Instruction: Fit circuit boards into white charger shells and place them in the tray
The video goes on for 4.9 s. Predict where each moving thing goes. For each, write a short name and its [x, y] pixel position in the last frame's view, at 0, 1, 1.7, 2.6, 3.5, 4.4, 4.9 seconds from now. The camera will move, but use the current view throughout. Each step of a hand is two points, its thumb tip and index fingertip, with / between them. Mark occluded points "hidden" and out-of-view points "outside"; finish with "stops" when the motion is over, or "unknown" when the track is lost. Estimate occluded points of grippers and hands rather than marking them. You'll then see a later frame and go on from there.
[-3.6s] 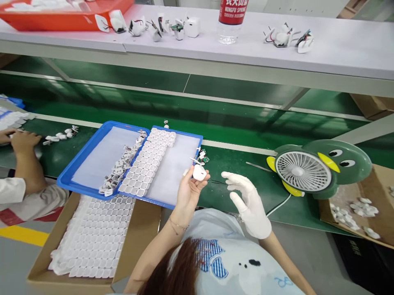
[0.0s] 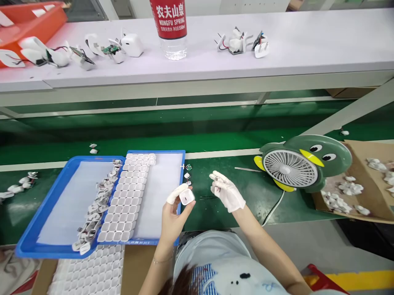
white charger shell: [187, 196] [182, 212] [190, 201] [197, 228] [201, 227] [205, 231] [205, 232]
circuit board with wired plug cap: [216, 188] [212, 196] [231, 192] [223, 214] [226, 215] [221, 228] [216, 231]
left hand: [194, 202]/[186, 187] [192, 216]/[188, 199] [187, 200]/[196, 198] [200, 238]/[195, 216] [204, 237]/[204, 214] [206, 237]/[202, 220] [205, 235]/[202, 222]
right hand: [215, 181]/[214, 172] [210, 204]/[206, 189] [232, 197]/[225, 183] [220, 222]/[218, 206] [219, 224]/[222, 190] [224, 232]/[213, 219] [222, 238]/[205, 220]

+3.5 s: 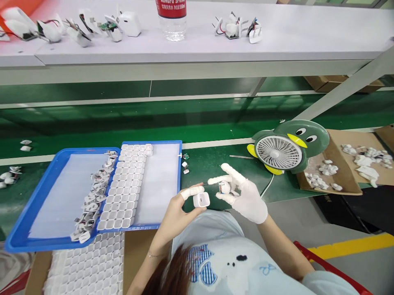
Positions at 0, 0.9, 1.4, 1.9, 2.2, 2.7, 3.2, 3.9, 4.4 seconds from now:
circuit board with wired plug cap: [224, 188] [221, 191] [217, 196] [229, 176] [235, 184] [234, 183] [229, 178] [215, 194] [215, 194]
left hand: [205, 207]/[204, 188] [207, 206]/[204, 187] [206, 205]/[204, 190] [202, 200]/[196, 184] [203, 200]/[198, 185] [203, 202]/[198, 186] [204, 202]/[198, 186] [206, 203]/[204, 187] [208, 203]/[208, 186]
right hand: [218, 195]/[219, 166] [224, 194]/[214, 180] [222, 202]/[208, 183] [229, 184]/[222, 165] [232, 190]/[220, 178] [225, 191]/[223, 166] [227, 185]/[226, 163] [221, 197]/[216, 177] [218, 202]/[207, 177]

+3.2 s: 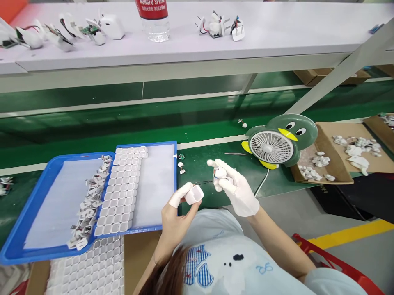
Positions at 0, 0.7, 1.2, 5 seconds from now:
white charger shell: [194, 195] [196, 196] [199, 195] [185, 201]
circuit board with wired plug cap: [220, 175] [204, 192] [205, 191] [188, 198]
left hand: [197, 200]/[190, 185] [199, 201]/[195, 185] [201, 201]/[199, 184] [195, 211]/[186, 199]
right hand: [217, 182]/[217, 160] [211, 194]/[203, 175] [210, 199]/[195, 176] unknown

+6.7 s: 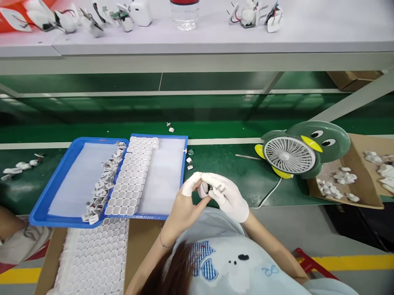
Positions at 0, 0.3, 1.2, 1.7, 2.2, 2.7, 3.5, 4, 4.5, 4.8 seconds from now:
white charger shell: [203, 190] [207, 194] [204, 196] [202, 196] [200, 197] [201, 201] [205, 202] [201, 199] [181, 170] [181, 171]
circuit board with wired plug cap: [209, 189] [247, 167] [217, 195] [212, 195] [206, 198] [202, 203] [206, 204] [202, 201] [170, 165] [170, 167]
left hand: [208, 195]/[200, 173] [212, 196]/[203, 173] [209, 201]/[204, 185] [205, 202]/[201, 188] [205, 213]/[195, 201] [208, 220]/[203, 214] [205, 212]/[204, 200] [206, 207]/[195, 196] [178, 162]/[176, 164] [176, 163]/[177, 166]
right hand: [211, 193]/[202, 179] [252, 160]/[245, 156] [222, 203]/[220, 189] [226, 199]/[210, 179] [210, 214]/[210, 203] [207, 219]/[199, 216] [226, 203]/[237, 186] [223, 205]/[229, 190] [218, 192]/[212, 183] [206, 186]/[206, 180]

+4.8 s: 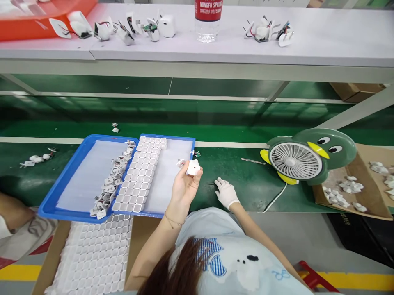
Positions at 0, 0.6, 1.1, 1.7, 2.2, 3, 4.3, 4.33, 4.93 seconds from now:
white charger shell: [193, 167] [204, 185] [214, 190] [213, 193] [214, 195] [218, 197] [204, 183] [201, 182] [178, 185]
circuit board with wired plug cap: [183, 163] [204, 185] [214, 189] [214, 193] [215, 194] [219, 196] [199, 174] [195, 173] [165, 186]
black tweezers: [212, 183] [225, 174] [245, 183] [236, 182] [232, 183] [230, 188] [239, 183] [237, 185] [231, 183]
left hand: [189, 160]/[189, 163] [213, 191]/[208, 171] [220, 202]/[210, 177] [220, 205]/[208, 180] [218, 206]/[211, 180] [220, 208]/[217, 183] [203, 182]/[201, 175] [200, 179]/[200, 174] [169, 179]/[177, 181]
right hand: [213, 185]/[213, 180] [225, 182]/[218, 177] [246, 192]/[238, 186] [247, 193]/[232, 188] [247, 193]/[234, 188] [240, 197]/[233, 191] [248, 189]/[243, 184] [247, 190]/[242, 186] [231, 186]/[228, 177]

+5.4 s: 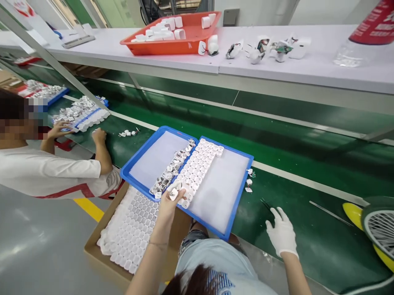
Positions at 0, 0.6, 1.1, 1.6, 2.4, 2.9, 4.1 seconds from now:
white charger shell: [174, 193] [178, 146] hidden hidden hidden hidden hidden
circuit board with wired plug cap: [174, 193] [179, 146] hidden hidden hidden hidden hidden
white charger shell: hidden hidden hidden [215, 142] [228, 180] [307, 222] [359, 281]
circuit board with wired plug cap: [249, 182] [249, 182] [249, 182] [245, 178] [264, 186] [357, 245] [312, 265]
left hand: [186, 189]/[184, 184] [181, 144]/[180, 143] [179, 140]/[178, 136] [219, 150]/[218, 148] [238, 183]/[231, 175] [302, 227]/[313, 203] [345, 283]/[389, 276]
right hand: [268, 220]/[271, 209] [251, 233]/[257, 228] [236, 209]/[234, 202] [246, 179]/[251, 175] [292, 189]/[285, 184] outside outside

